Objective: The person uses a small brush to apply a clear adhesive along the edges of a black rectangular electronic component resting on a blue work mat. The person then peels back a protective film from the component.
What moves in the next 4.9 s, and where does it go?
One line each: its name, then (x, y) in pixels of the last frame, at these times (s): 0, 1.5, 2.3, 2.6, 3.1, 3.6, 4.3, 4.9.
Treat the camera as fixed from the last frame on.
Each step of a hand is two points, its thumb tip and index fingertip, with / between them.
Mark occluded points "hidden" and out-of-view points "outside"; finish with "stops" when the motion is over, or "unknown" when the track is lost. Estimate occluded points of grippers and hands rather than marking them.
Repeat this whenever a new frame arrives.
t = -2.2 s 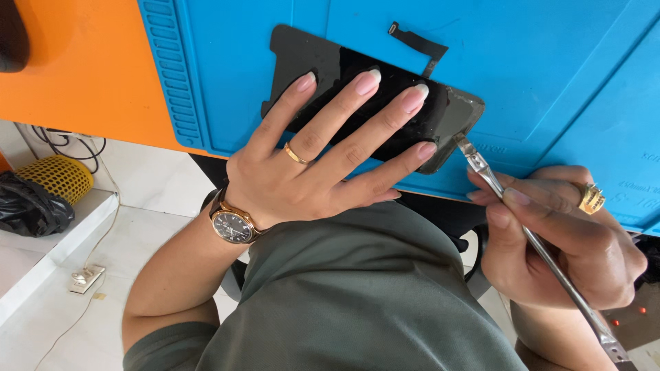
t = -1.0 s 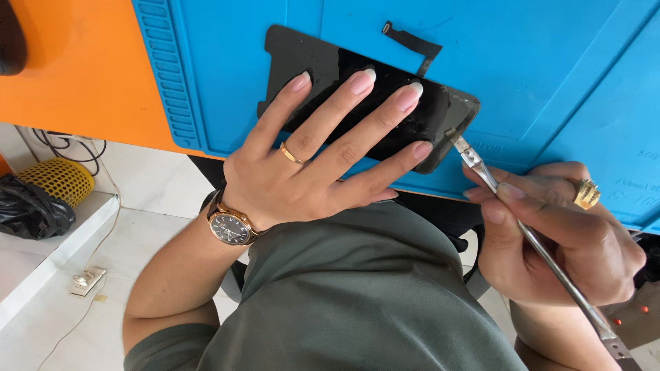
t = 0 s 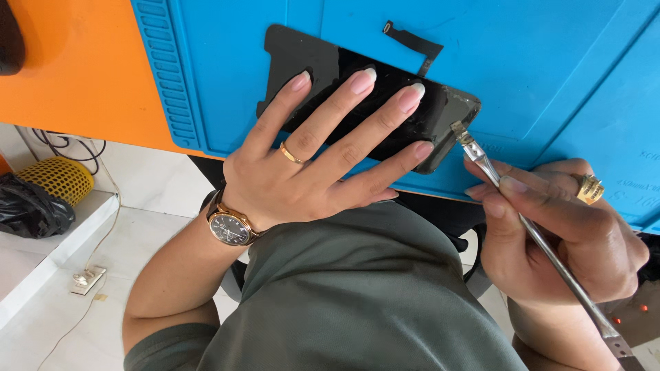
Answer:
metal-handled scraper tool: (538, 239) (546, 233) (551, 225) (549, 226) (554, 236) (546, 251) (539, 248) (537, 239)
black phone screen with flex cable: (367, 101) (368, 99) (370, 99) (369, 100) (370, 100) (382, 105) (380, 103) (376, 98)
left hand: (416, 193)/(431, 146) (413, 199)/(432, 146) (416, 191)/(433, 144) (416, 192)/(432, 144) (416, 192)/(434, 147) (452, 204)/(459, 154) (447, 172)/(416, 173) (449, 161)/(413, 169)
right hand: (493, 200)/(511, 196) (502, 188)/(515, 184) (504, 187)/(526, 181) (499, 184)/(523, 183) (507, 187)/(513, 187) (495, 222)/(512, 200) (491, 224)/(506, 209) (494, 219)/(502, 201)

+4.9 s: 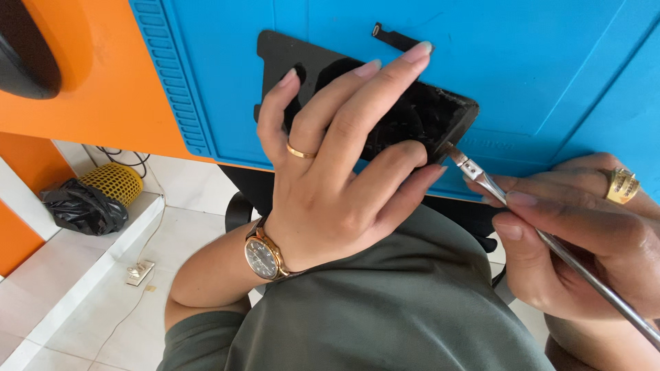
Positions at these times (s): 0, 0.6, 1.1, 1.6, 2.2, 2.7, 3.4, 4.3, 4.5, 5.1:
metal-handled scraper tool: (553, 243) (563, 246) (607, 241) (564, 220) (553, 221) (560, 222) (541, 227) (547, 211) (542, 216) (551, 186)
black phone screen with flex cable: (364, 100) (361, 105) (368, 106) (349, 100) (357, 99) (356, 104) (353, 101) (349, 96) (347, 98) (345, 102)
left hand: (442, 161)/(408, 170) (453, 154)/(415, 162) (442, 145)/(420, 158) (466, 128)/(414, 142) (446, 131)/(419, 145) (433, 129)/(413, 140) (423, 125)/(407, 143) (425, 121)/(407, 138) (425, 126)/(404, 140) (419, 125)/(400, 142)
right hand: (504, 221)/(514, 201) (507, 215)/(508, 191) (532, 198)/(554, 171) (505, 192)/(527, 168) (504, 197)/(507, 173) (497, 199)/(518, 175) (495, 203)/(499, 179) (513, 198)/(519, 174) (510, 199)/(506, 175) (530, 192)/(524, 164)

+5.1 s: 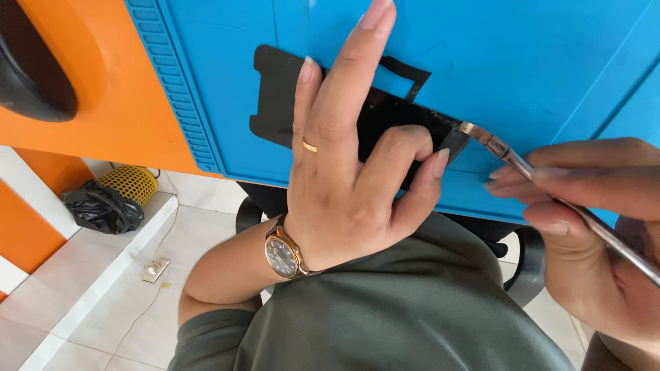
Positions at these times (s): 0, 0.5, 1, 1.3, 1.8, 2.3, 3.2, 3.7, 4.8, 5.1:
metal-handled scraper tool: (572, 207) (562, 221) (562, 223) (560, 223) (564, 219) (554, 242) (571, 232) (565, 229) (566, 223) (561, 222)
right hand: (549, 212)/(543, 182) (531, 221)/(540, 191) (524, 223)/(539, 191) (519, 223)/(531, 191) (534, 229)/(544, 196) (508, 240)/(517, 203) (539, 226)/(547, 203) (521, 222)/(535, 196) (535, 217)/(542, 199) (521, 215)/(537, 194)

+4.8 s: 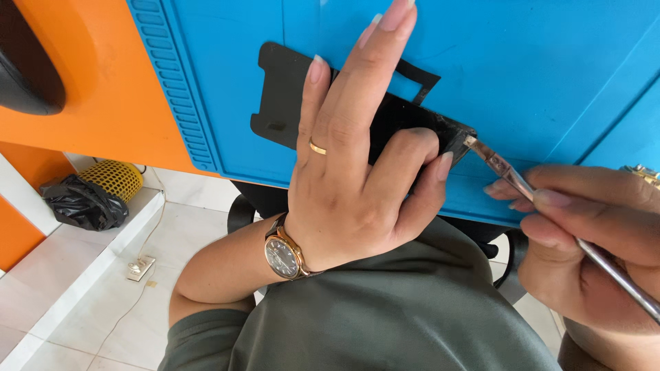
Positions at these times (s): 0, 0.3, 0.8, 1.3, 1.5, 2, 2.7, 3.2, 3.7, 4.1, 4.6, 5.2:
metal-handled scraper tool: (567, 231) (562, 230) (561, 241) (566, 246) (568, 247) (565, 242) (557, 245) (558, 242) stops
left hand: (440, 151)/(418, 163) (438, 152)/(419, 162) (433, 149)/(416, 164) (435, 148)/(419, 160) (436, 150)/(419, 162) (432, 152)/(414, 164) (433, 149)/(416, 164) (432, 149)/(416, 164) (430, 148)/(415, 161) (430, 148)/(420, 158) (428, 144)/(414, 157) (426, 144)/(416, 154)
right hand: (537, 225)/(543, 207) (523, 223)/(538, 201) (530, 236)/(540, 215) (529, 239)/(549, 219) (531, 239)/(550, 213) (530, 240)/(545, 212) (506, 226)/(517, 206) (516, 229)/(524, 199) (509, 229)/(521, 204) (506, 230)/(522, 202) (506, 228)/(531, 200) (510, 226)/(531, 204)

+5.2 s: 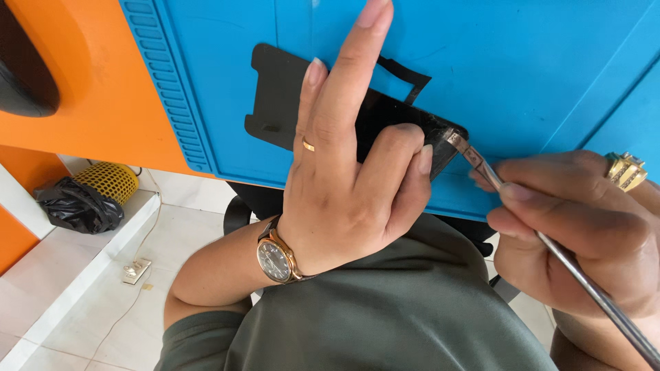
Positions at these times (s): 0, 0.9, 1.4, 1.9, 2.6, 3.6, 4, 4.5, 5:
metal-handled scraper tool: (543, 239) (539, 248) (542, 253) (541, 257) (542, 263) (540, 263) (538, 257) (526, 274) (518, 276)
right hand: (502, 224)/(522, 203) (482, 225)/(504, 208) (484, 220)/(503, 212) (483, 227)/(501, 214) (479, 234)/(499, 219) (477, 235)/(494, 222) (483, 239)/(493, 217) (470, 239)/(477, 229) (465, 240)/(474, 227)

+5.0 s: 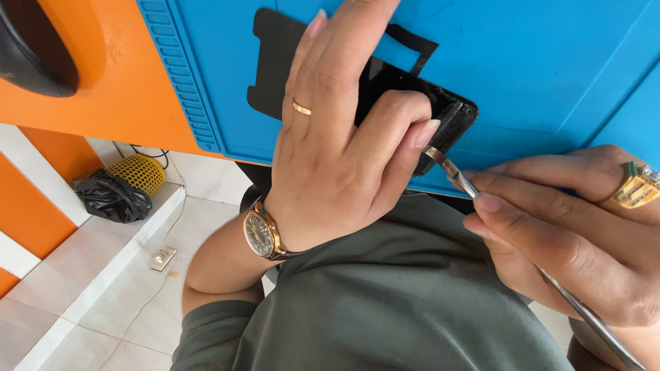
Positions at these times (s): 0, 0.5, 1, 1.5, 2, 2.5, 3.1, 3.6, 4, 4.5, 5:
metal-handled scraper tool: (526, 256) (518, 260) (513, 263) (506, 268) (514, 267) (512, 268) (511, 269) (497, 274) (476, 281) (490, 275) (489, 274)
right hand: (470, 219)/(478, 203) (464, 221)/(471, 212) (458, 227)/(466, 219) (449, 232)/(459, 219) (450, 224)/(464, 228) (447, 224)/(461, 224) (448, 230)/(462, 229) (446, 237)/(464, 240) (428, 252)/(450, 243) (439, 243)/(459, 232) (438, 239)/(459, 226)

